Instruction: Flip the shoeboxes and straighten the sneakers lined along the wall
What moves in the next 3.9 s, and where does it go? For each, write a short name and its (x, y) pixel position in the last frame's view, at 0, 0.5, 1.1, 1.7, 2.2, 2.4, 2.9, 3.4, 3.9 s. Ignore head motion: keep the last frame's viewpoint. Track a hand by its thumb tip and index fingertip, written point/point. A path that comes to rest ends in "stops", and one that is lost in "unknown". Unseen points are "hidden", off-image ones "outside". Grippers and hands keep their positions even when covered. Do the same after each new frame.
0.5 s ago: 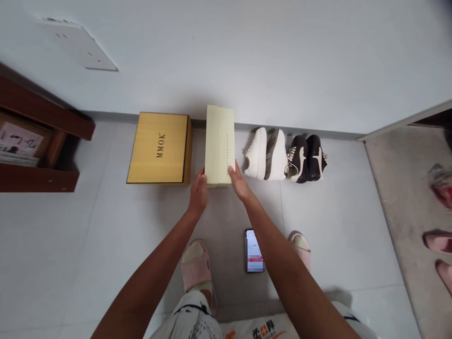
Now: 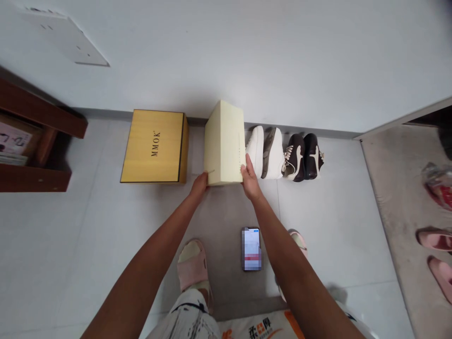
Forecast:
cream shoebox: (224, 145) (215, 150) (212, 148) stops
left hand: (205, 171)/(209, 175) (199, 177)/(192, 169) (198, 179)/(189, 169) (251, 179)/(247, 167) unknown
right hand: (242, 164)/(245, 154) (236, 167)/(231, 164) (229, 165)/(230, 161) (280, 180)/(282, 171) (267, 178)/(269, 174) (268, 177)/(270, 173) (267, 173)/(268, 171) (265, 171)/(263, 171) (286, 165)/(283, 161)

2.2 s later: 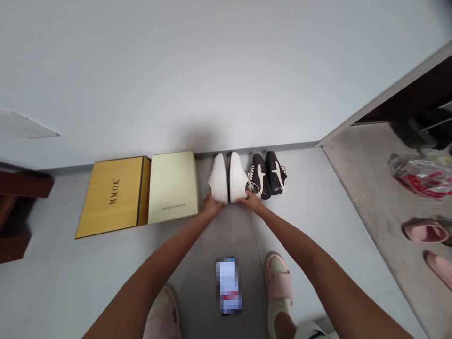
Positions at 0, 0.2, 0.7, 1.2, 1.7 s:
right hand: (235, 202)/(238, 197) (236, 201)/(239, 196) (233, 197)/(235, 194) (232, 196)/(231, 195) (248, 186)/(247, 183)

